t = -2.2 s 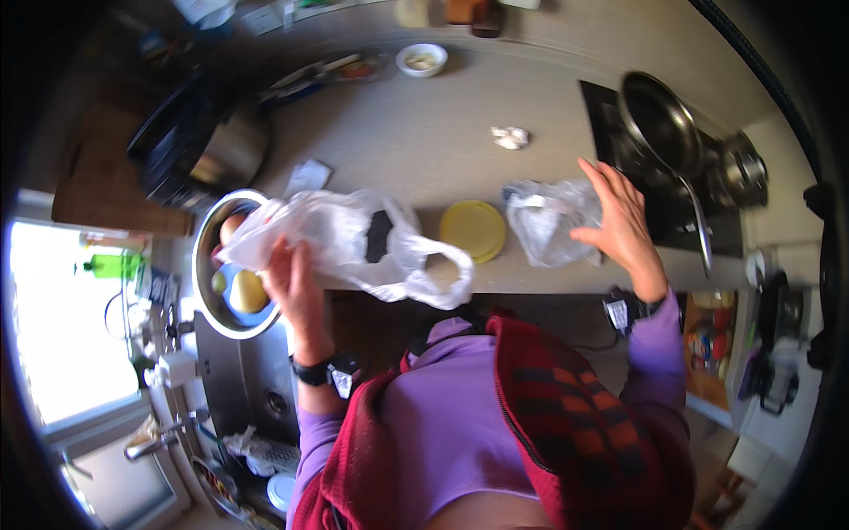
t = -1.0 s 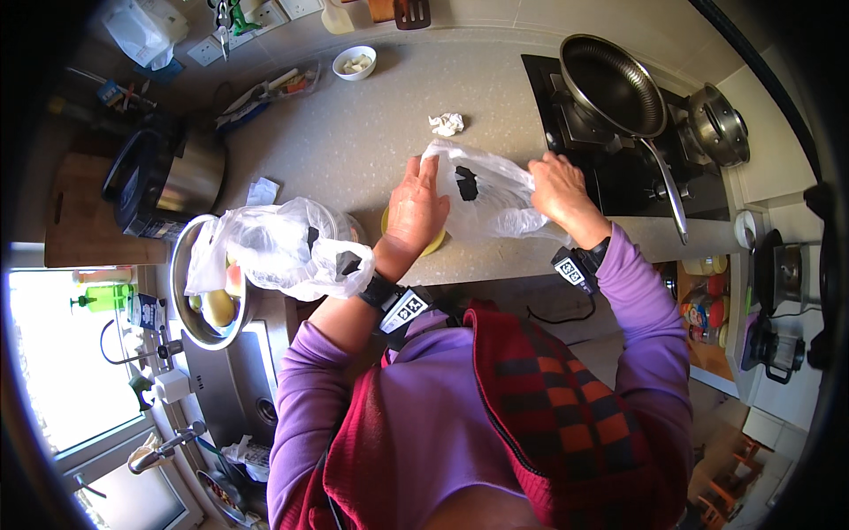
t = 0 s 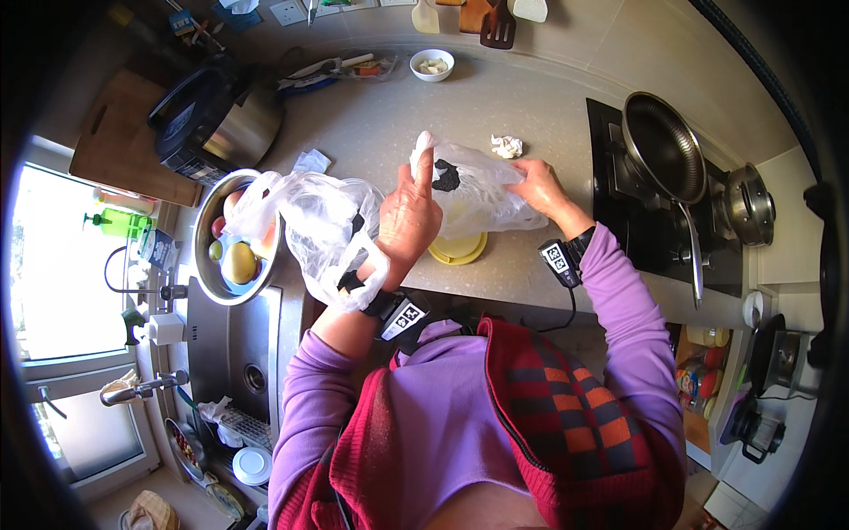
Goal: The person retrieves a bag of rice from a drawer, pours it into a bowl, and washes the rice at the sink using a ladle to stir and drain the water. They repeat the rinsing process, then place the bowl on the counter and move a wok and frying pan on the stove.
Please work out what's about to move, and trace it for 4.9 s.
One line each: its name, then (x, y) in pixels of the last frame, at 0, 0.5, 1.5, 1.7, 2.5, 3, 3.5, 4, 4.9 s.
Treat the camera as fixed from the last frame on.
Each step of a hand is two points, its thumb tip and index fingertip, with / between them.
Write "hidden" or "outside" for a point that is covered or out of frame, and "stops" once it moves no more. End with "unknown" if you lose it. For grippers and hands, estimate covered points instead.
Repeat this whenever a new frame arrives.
translucent plastic bag with black seeds: (471, 188) (453, 158) (476, 192) stops
white-rimmed mesh strainer: hidden hidden hidden hidden hidden hidden hidden outside (444, 326)
left hand: (424, 205)/(419, 139) (415, 184)/(389, 122) outside/(390, 529) outside outside outside outside outside (424, 342)/(431, 323)
right hand: (506, 184)/(508, 167) (512, 139)/(505, 127) (358, 489)/(364, 485) outside outside outside outside outside (507, 304)/(489, 287)

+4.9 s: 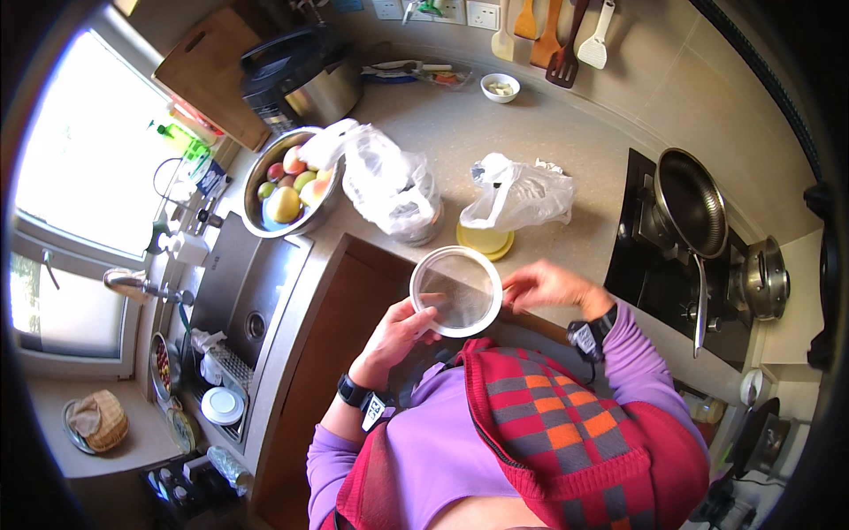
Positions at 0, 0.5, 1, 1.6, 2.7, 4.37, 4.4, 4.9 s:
translucent plastic bag with black seeds: (520, 193) (520, 193) (514, 178) (544, 179) (541, 186) (571, 191) (573, 191) (579, 187)
white-rimmed mesh strainer: (455, 291) (586, 249) (572, 214) (547, 189) (546, 175) hidden hidden hidden
left hand: (432, 311)/(443, 299) (507, 251)/(511, 238) (500, 192)/(493, 163) (504, 209)/(507, 156) (495, 205)/(494, 177) (529, 168)/(528, 163) (529, 166)/(529, 162) (534, 157)/(536, 155)
right hand: (516, 300)/(504, 283) (589, 269)/(586, 254) (584, 234)/(584, 214) (549, 179)/(548, 179) (547, 190)/(555, 166) unknown

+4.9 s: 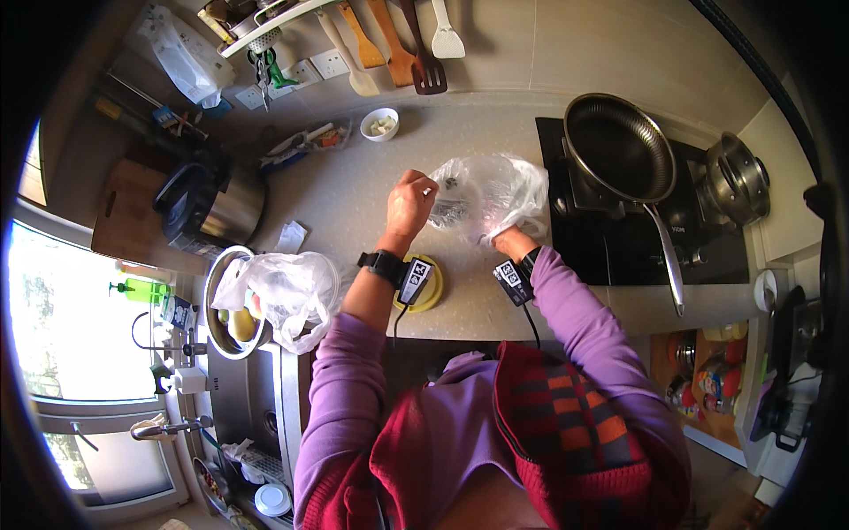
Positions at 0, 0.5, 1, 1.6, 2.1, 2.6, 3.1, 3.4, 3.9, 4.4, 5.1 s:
translucent plastic bag with black seeds: (488, 195) (490, 198) (484, 196) (482, 191) (452, 190) (458, 199) (450, 198) (456, 193) (460, 199) (451, 208) (432, 200)
white-rimmed mesh strainer: hidden hidden hidden hidden (461, 197) (465, 205) (474, 230) (470, 219) (464, 212) (454, 216) (434, 206)
left hand: (430, 188)/(431, 185) (428, 185)/(429, 182) (426, 181)/(420, 176) (407, 164)/(411, 167) (381, 185)/(383, 186) (471, 252)/(457, 195) (401, 206)/(402, 185) (417, 186)/(416, 166) (416, 205)/(411, 186) (442, 244)/(447, 244) (418, 208)/(425, 208)

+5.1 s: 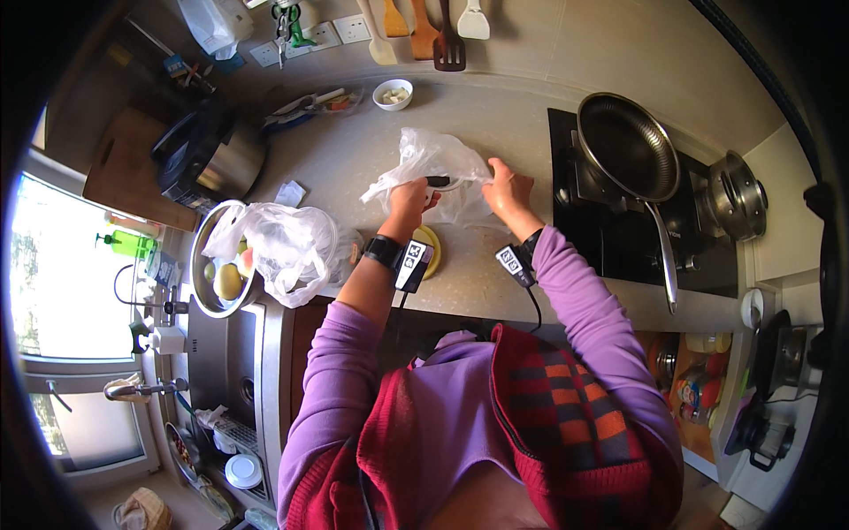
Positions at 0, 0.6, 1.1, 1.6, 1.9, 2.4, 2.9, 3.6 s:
translucent plastic bag with black seeds: (438, 172) (450, 171) (443, 175) (455, 171) (455, 166) (448, 161) (450, 162) (437, 162)
left hand: (423, 179)/(430, 179) (438, 170)/(439, 170) (443, 173)/(439, 168) (445, 180)/(442, 168) (444, 181)/(440, 171) (441, 177)/(444, 179) (433, 172)/(435, 166) (429, 179)/(431, 178)
right hand: (487, 186)/(492, 160) (507, 167)/(496, 160) (473, 189)/(506, 161) (500, 184)/(504, 173) (496, 171)/(488, 167) (480, 147)/(470, 146) (490, 159)/(496, 146) (476, 150)/(479, 143)

